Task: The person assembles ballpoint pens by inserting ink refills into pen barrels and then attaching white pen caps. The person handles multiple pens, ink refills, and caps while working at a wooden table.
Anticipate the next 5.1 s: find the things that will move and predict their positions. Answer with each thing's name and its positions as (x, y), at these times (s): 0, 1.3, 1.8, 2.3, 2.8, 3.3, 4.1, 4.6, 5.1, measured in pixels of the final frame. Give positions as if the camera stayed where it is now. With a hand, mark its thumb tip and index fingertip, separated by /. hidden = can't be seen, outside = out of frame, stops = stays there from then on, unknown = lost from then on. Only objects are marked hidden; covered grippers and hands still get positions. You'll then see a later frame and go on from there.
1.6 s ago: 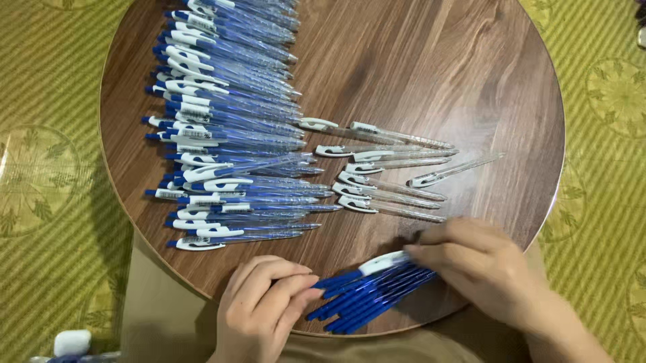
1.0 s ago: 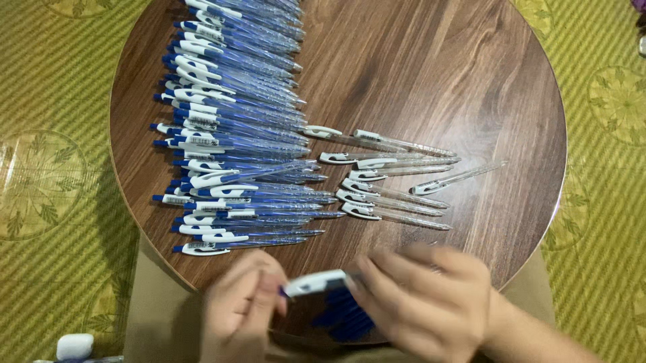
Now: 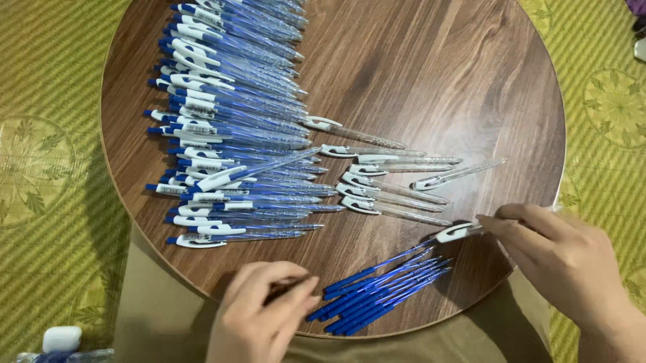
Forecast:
clear pen barrel with white clip: (490, 223) (353, 291) (246, 199) (247, 204) (269, 260) stops
clear pen barrel with white clip: (353, 133) (353, 133) (353, 133) (454, 205) (490, 234) (450, 236) (310, 265) (276, 250) (273, 241)
clear pen barrel with white clip: (396, 213) (396, 213) (396, 213) (396, 213) (396, 213) (396, 213) (396, 213) (434, 216) (491, 245)
blue ink refill: (378, 267) (344, 294) (240, 203) (239, 205) (261, 261) stops
blue ink refill: hidden (376, 265) (376, 265) (376, 265) (376, 265) (370, 266) (301, 269) (268, 251) (265, 242)
left hand: (316, 302)/(315, 277) (287, 310)/(286, 305) (170, 230)/(175, 237) (189, 214)/(177, 204) (228, 261)/(223, 252) (323, 289)/(313, 286) (244, 282)/(246, 283) (212, 274)/(209, 249) (246, 261)/(249, 257)
right hand: (501, 227)/(486, 224) (361, 284)/(352, 288) (354, 145)/(357, 122) (446, 224)/(450, 212) (484, 242)/(488, 233) (442, 250)/(441, 237) (358, 290)/(354, 261) (437, 226)/(424, 204) (493, 257)/(469, 240)

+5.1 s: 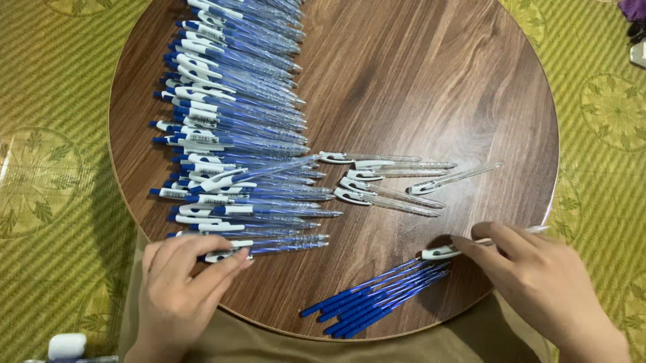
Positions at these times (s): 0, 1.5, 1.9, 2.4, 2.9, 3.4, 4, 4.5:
clear pen barrel with white clip: (259, 172) (259, 172) (259, 172) (294, 146) hidden hidden hidden hidden
clear pen barrel with white clip: (271, 241) (259, 233) stops
clear pen barrel with white clip: (482, 242) (398, 285) (306, 286) (222, 177) (226, 169) (236, 175) hidden hidden
clear pen barrel with white clip: (369, 158) (369, 158) (369, 158) (369, 158) (369, 158) (369, 153) (491, 246) (446, 244)
blue ink refill: (251, 175) (251, 175) (251, 175) (287, 147) hidden hidden hidden hidden
blue ink refill: (262, 242) (252, 233) stops
blue ink refill: (359, 286) (355, 296) (299, 287) (214, 178) (218, 170) (228, 175) hidden hidden
blue ink refill: hidden hidden hidden (375, 291) (375, 291) (375, 291) (375, 291) (367, 280)
left hand: (244, 260)/(247, 255) (303, 320)/(296, 313) (237, 283)/(252, 292) (143, 184)/(147, 185) (145, 188)/(141, 168) (147, 198)/(135, 166) (319, 321)/(322, 308) (317, 306)/(316, 305)
right hand: (485, 254)/(461, 238) (395, 294)/(380, 278) (301, 298)/(295, 280) (324, 151)/(323, 145) (336, 156)/(339, 157) (375, 162)/(380, 154) (508, 256)/(482, 240) (469, 256)/(440, 238)

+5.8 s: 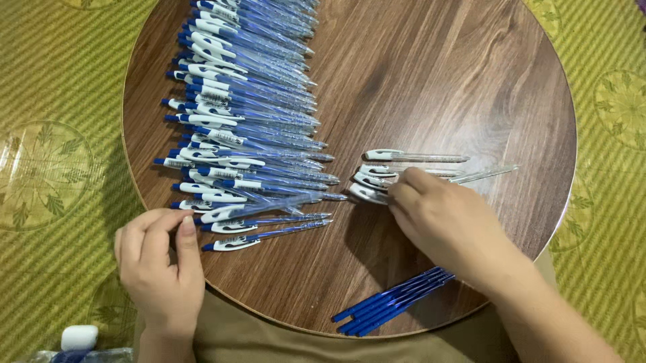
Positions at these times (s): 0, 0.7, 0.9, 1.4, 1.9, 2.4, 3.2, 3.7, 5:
clear pen barrel with white clip: (260, 206) (262, 219) (262, 219) (262, 219) (262, 219) hidden hidden hidden hidden
clear pen barrel with white clip: (399, 204) (497, 235) (462, 244) (429, 252) (338, 276) (266, 192) (288, 212) stops
clear pen barrel with white clip: (382, 184) (382, 184) (382, 184) (382, 184) (382, 184) (404, 196) (492, 235) (372, 278) (282, 233)
clear pen barrel with white clip: (474, 176) (474, 176) (474, 176) (474, 176) (474, 176) (474, 176) (474, 176) (474, 176) (501, 245)
blue ink refill: (389, 292) (389, 292) (372, 297) (363, 291) (329, 279) (259, 194) (281, 211) stops
blue ink refill: hidden hidden (404, 286) (404, 286) (404, 286) (404, 286) (400, 276) (364, 281) (275, 231)
left hand: (185, 218)/(186, 213) (333, 314)/(334, 297) (338, 307)/(337, 304) (318, 325)/(317, 313) (280, 279)/(284, 318) (204, 212)/(205, 198) (358, 302)/(354, 297) (309, 284)/(302, 302) (334, 333)/(327, 303)
right hand: (391, 206)/(404, 205) (509, 248)/(485, 238) (470, 259)/(450, 243) (432, 267)/(417, 251) (347, 307)/(338, 292) (396, 200)/(400, 192) (493, 249)/(472, 237) (366, 293)/(373, 291) (509, 256)/(494, 245)

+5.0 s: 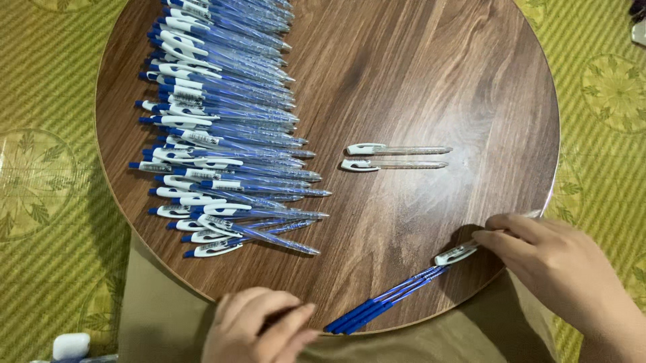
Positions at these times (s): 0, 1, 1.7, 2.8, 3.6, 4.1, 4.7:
clear pen barrel with white clip: (487, 237) (356, 303) (268, 254) hidden hidden hidden hidden
clear pen barrel with white clip: (394, 165) (394, 165) (394, 167) (501, 256) (498, 248) (455, 288) (443, 317)
blue ink refill: (382, 297) (348, 304) (261, 255) hidden hidden hidden hidden
blue ink refill: hidden hidden (399, 307) (397, 298) (399, 301) (404, 309) (416, 330)
left hand: (320, 334)/(311, 305) (293, 323)/(298, 308) (224, 279)/(188, 252) (351, 326)/(351, 320) (352, 329)/(349, 323) (355, 325)/(355, 297) (364, 344)/(373, 335)
right hand: (495, 249)/(480, 237) (373, 305)/(355, 287) (397, 179)/(390, 158) (505, 263)/(494, 254) (503, 261)/(489, 252) (466, 292)/(450, 279) (447, 323)/(426, 306)

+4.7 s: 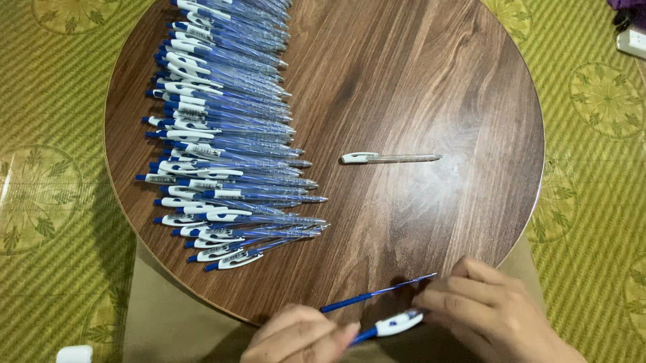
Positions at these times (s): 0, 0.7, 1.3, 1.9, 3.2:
clear pen barrel with white clip: (429, 311) (357, 297) (243, 203) (252, 207) hidden
clear pen barrel with white clip: (391, 158) (391, 158) (389, 157) (480, 239) (358, 291)
blue ink refill: (402, 322) (350, 299) (235, 205) (244, 206) hidden
blue ink refill: (378, 292) (378, 292) (378, 292) (378, 292) (346, 295)
left hand: (352, 336)/(360, 326) (297, 329)/(312, 315) (176, 214)/(180, 195) (291, 300)/(289, 283) (288, 289)/(295, 318)
right hand: (433, 316)/(413, 301) (374, 300)/(362, 286) (379, 181)/(374, 153) (470, 253)/(468, 240) (326, 305)/(339, 302)

